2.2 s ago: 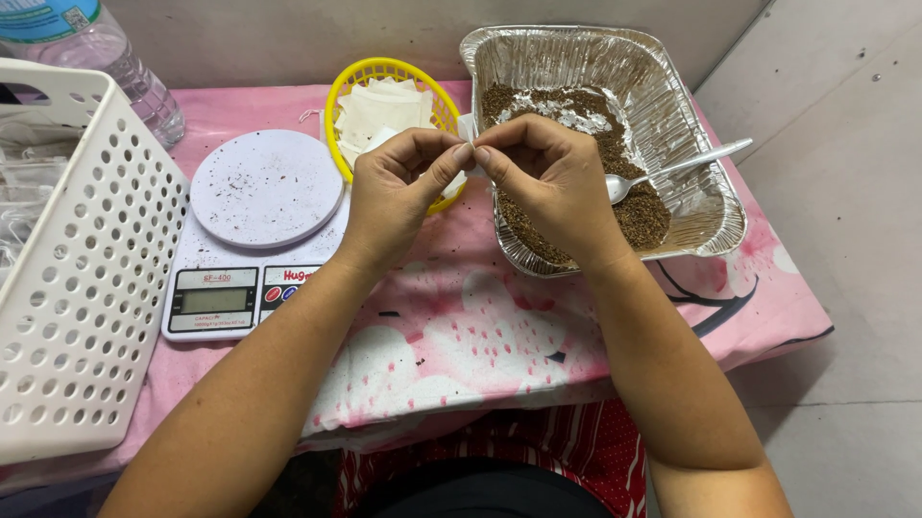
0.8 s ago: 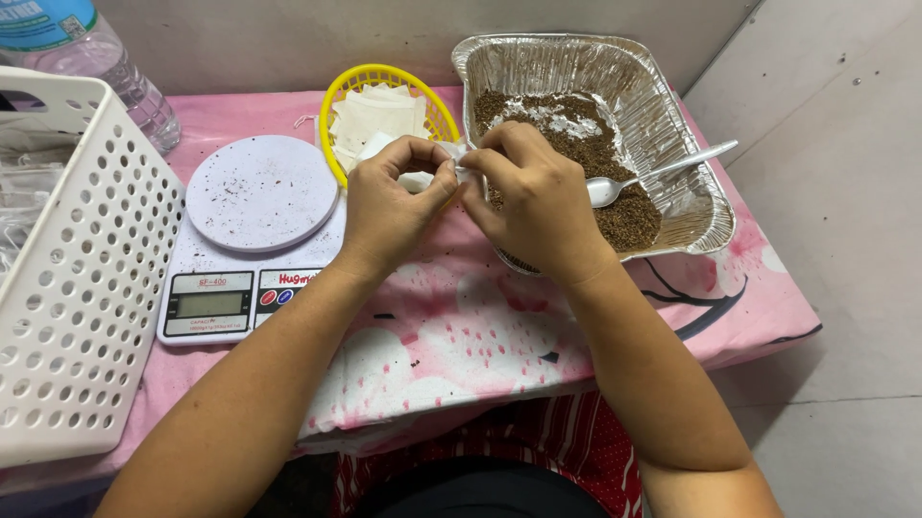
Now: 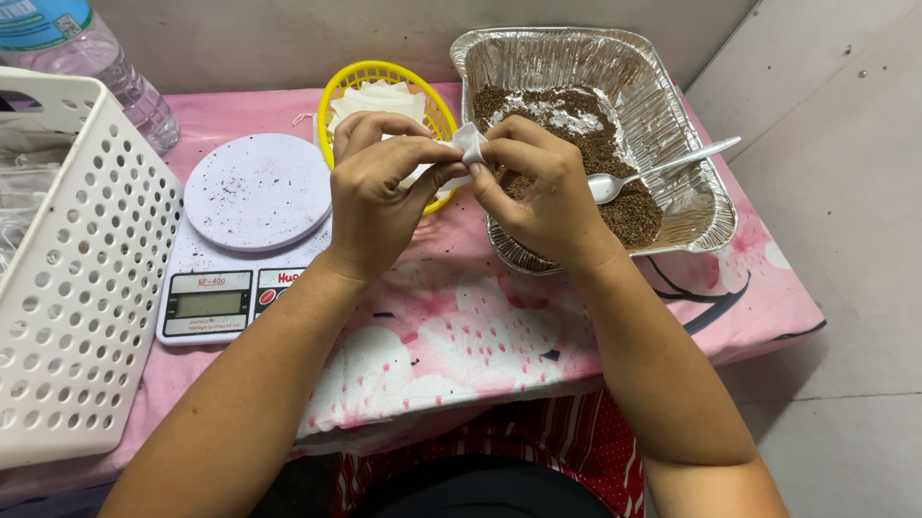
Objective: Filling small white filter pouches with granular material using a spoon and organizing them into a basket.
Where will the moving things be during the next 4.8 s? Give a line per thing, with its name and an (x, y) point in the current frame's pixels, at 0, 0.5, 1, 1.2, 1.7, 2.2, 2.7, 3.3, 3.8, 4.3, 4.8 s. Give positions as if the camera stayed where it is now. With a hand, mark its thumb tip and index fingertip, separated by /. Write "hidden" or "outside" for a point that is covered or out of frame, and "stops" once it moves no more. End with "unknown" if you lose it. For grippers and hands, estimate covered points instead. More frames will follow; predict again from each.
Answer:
small white filter pouch: (465, 147) (466, 150) (486, 163) (525, 154) (524, 170) (517, 183) (511, 162) stops
metal spoon: (655, 170) (655, 170) (655, 170) (655, 170) (648, 174) (631, 170) (637, 113) (640, 128) (631, 140) (636, 143) (642, 132)
left hand: (462, 156)/(458, 151) (462, 152)/(453, 155) (482, 170)/(462, 167) (527, 160)/(502, 155) (527, 162)/(518, 158) (514, 182)/(503, 177) (511, 161)/(495, 160) (507, 172)/(502, 166) stops
right hand: (470, 163)/(470, 164) (475, 159)/(484, 159) (725, 94)/(705, 82) (778, 120)/(805, 94) (675, 152)/(667, 137) (678, 129)/(675, 106) (692, 49)/(653, 86) (679, 68)/(646, 101) (670, 75)/(638, 111) (673, 75)/(642, 113) (698, 64)/(662, 99)

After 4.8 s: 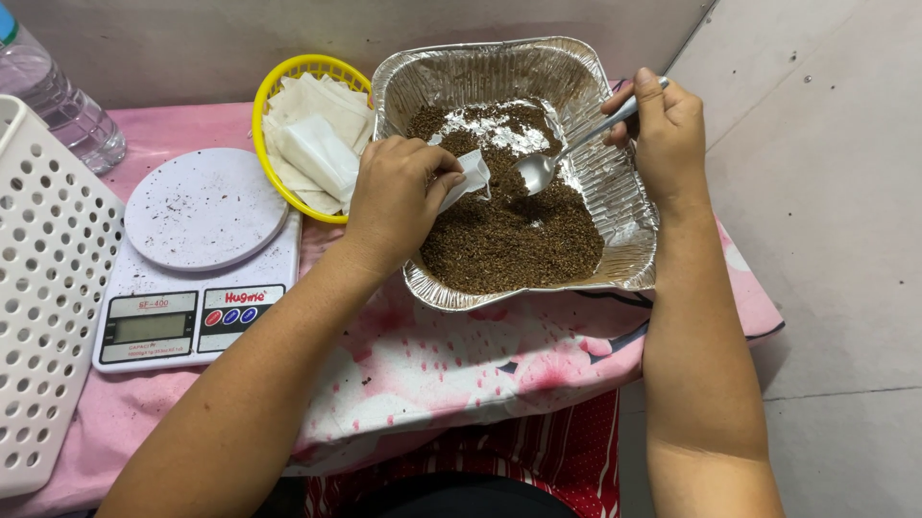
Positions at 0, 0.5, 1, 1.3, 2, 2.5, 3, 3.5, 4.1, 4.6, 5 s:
small white filter pouch: (467, 177) (470, 180) (472, 183) (471, 181) (469, 180) (469, 177) (476, 160) (468, 172) (466, 177) stops
metal spoon: (581, 141) (592, 127) (583, 124) (573, 116) (561, 100) (563, 95) (572, 129) (569, 151) (571, 152) (592, 128) (586, 125)
left hand: (463, 179)/(455, 176) (465, 181)/(459, 179) (469, 183)/(461, 181) (469, 183)/(460, 181) (470, 181)/(461, 177) (469, 179)/(461, 175) (466, 160)/(464, 148) (469, 176)/(461, 170) stops
right hand: (643, 70)/(611, 105) (669, 58)/(627, 92) (661, 54)/(620, 89) (653, 37)/(613, 83) (637, 11)/(600, 66) outside/(617, 57) (651, 44)/(614, 92) (616, 74)/(593, 113) (623, 77)/(595, 117) (666, 59)/(627, 91) (662, 53)/(623, 86)

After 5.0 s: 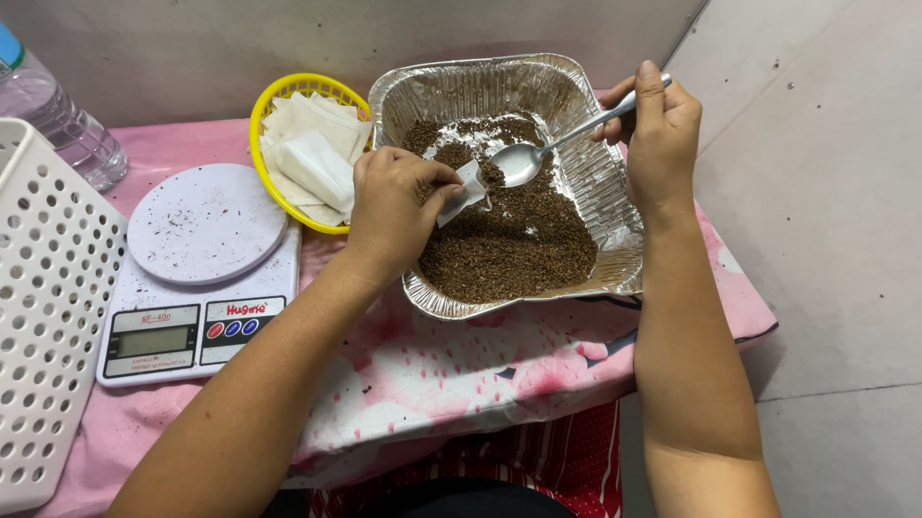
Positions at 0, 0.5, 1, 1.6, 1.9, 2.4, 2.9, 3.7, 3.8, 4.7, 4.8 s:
small white filter pouch: (464, 190) (462, 191) (459, 178) (462, 169) (448, 155) (442, 150) (444, 143) (469, 153) (468, 153) (464, 130) (471, 129)
metal spoon: (572, 135) (551, 139) (579, 154) (500, 200) stops
aluminum foil tray of brown granules: (506, 184) (506, 184) (506, 184) (506, 184) (510, 192) (490, 175) stops
left hand: (465, 192)/(458, 185) (465, 191)/(458, 184) (451, 177)/(451, 171) (453, 159)/(453, 161) (440, 158)/(435, 155) (437, 150)/(429, 144) (439, 153)/(429, 148) (456, 167)/(452, 155) stops
right hand: (646, 65)/(610, 96) (628, 79)/(583, 112) (625, 78)/(598, 119) (602, 102)/(608, 93) (502, 204)/(498, 187) (544, 98)/(544, 88) (448, 151)/(467, 147) (487, 143)/(497, 149) (486, 143)/(497, 150) (471, 167)/(476, 154) (475, 166)/(478, 154)

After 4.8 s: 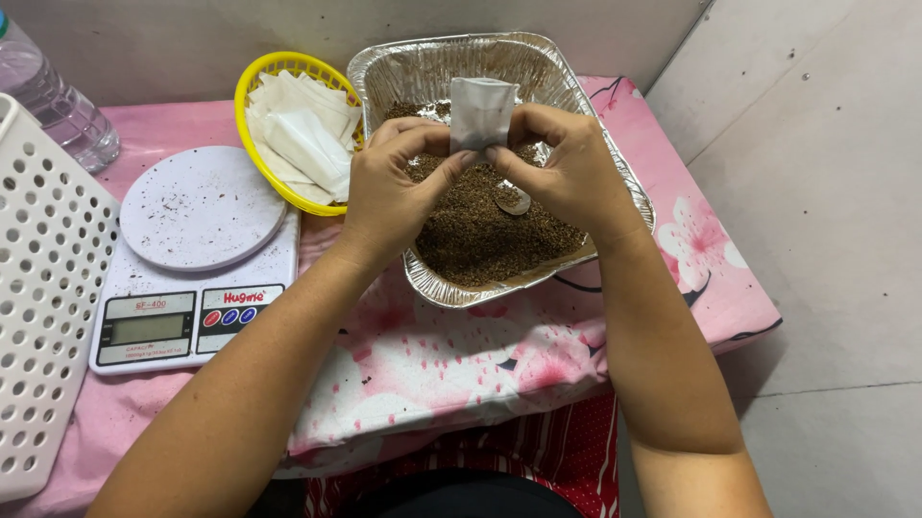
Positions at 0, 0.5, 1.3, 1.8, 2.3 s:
small white filter pouch: (481, 115) (479, 126) (485, 138) (489, 144) (406, 172)
left hand: (469, 149)/(464, 141) (467, 147)/(461, 139) (471, 160)/(463, 150) (476, 167)/(465, 148) (388, 179)/(387, 169)
right hand: (484, 154)/(488, 141) (473, 159)/(478, 141) (477, 168)/(479, 147) (472, 163)/(479, 124) (408, 148)/(402, 139)

